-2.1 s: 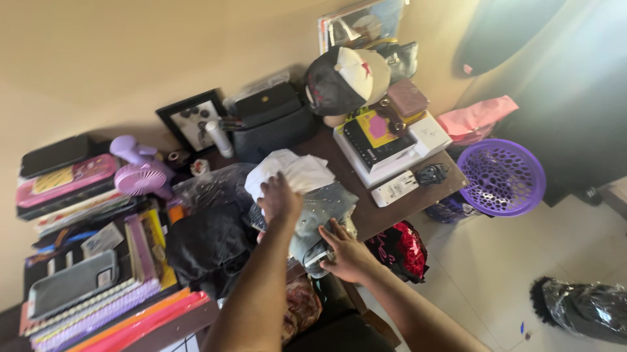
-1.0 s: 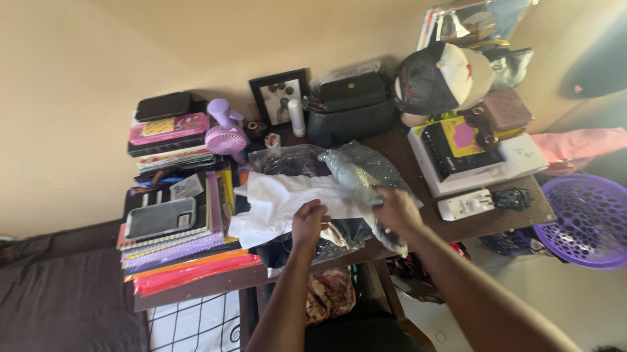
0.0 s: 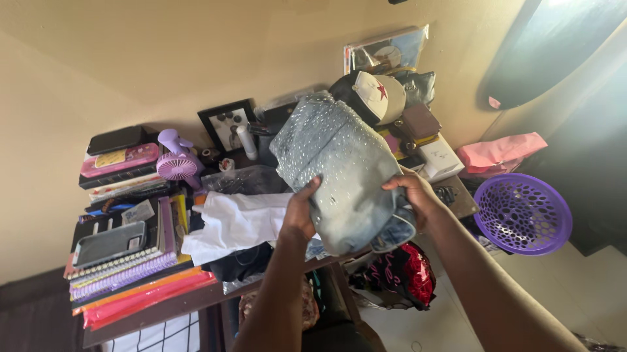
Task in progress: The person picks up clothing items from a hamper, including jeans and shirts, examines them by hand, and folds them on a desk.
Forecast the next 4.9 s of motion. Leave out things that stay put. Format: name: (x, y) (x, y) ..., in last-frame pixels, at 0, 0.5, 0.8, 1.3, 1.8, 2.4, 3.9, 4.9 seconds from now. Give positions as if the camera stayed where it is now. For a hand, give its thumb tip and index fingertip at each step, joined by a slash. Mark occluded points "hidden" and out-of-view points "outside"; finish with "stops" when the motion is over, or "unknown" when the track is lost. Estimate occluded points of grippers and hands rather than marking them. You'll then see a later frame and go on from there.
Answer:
rhinestone light blue jeans: (343, 174) (345, 169) (366, 140) (413, 123) (531, 222) outside (604, 310) outside
left hand: (317, 179)/(326, 176) (327, 156)/(316, 143) (318, 121)/(310, 101) (398, 129)/(391, 98) outside/(593, 199) outside outside outside
right hand: (385, 184)/(375, 183) (414, 188)/(400, 189) (373, 223)/(377, 214) (394, 207)/(404, 189) (517, 277)/(501, 264) outside/(621, 242) outside outside

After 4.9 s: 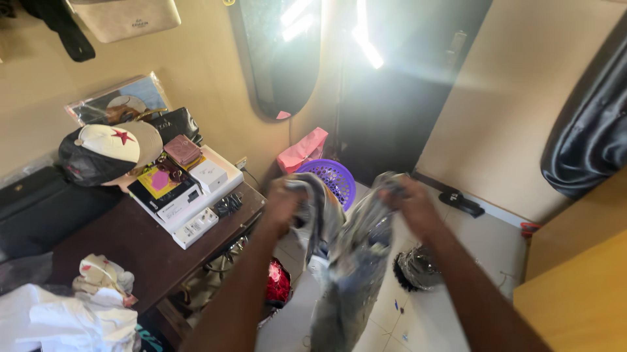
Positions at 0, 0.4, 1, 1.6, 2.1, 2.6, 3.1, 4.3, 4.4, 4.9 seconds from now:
rhinestone light blue jeans: (348, 254) (367, 232) (380, 215) (384, 207) (380, 214) (365, 218) (361, 220) (353, 203) (348, 209) (340, 209)
left hand: (305, 194)/(303, 180) (294, 196)/(296, 183) (323, 153)/(314, 158) (373, 130)/(360, 143) (375, 116)/(376, 140) (383, 174)/(360, 146) (395, 153)/(371, 138) (377, 132)/(356, 117) (383, 128)/(354, 119) (380, 114)/(343, 121)
right hand: (381, 193)/(382, 188) (451, 174)/(454, 163) (439, 131)/(430, 143) (396, 144)/(394, 132) (373, 154)/(370, 134) (382, 165)/(383, 141) (382, 211)/(380, 206) (389, 204)/(387, 191) (382, 219)/(376, 211) (356, 244)/(360, 234)

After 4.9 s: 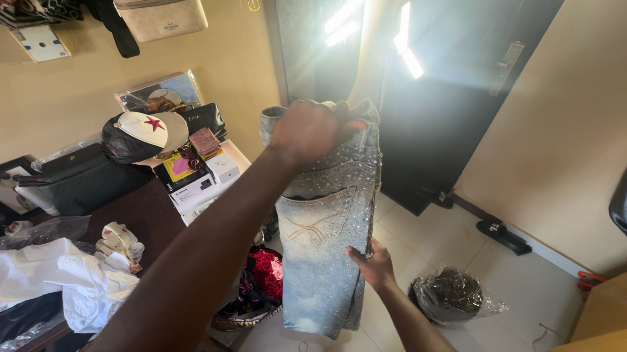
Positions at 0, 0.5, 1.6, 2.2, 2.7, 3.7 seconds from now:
rhinestone light blue jeans: (326, 215) (322, 213) (328, 231) (331, 252) (323, 244) (341, 263)
left hand: (363, 125)/(332, 129) (352, 141)/(329, 125) (266, 184)/(288, 191) (303, 210)/(307, 205) (278, 219)/(271, 200) (334, 229)/(327, 231)
right hand: (346, 253)/(353, 245) (343, 232)/(347, 226) (352, 186)/(342, 186) (365, 236)/(360, 231) (357, 229)/(349, 217) (351, 197)/(364, 186)

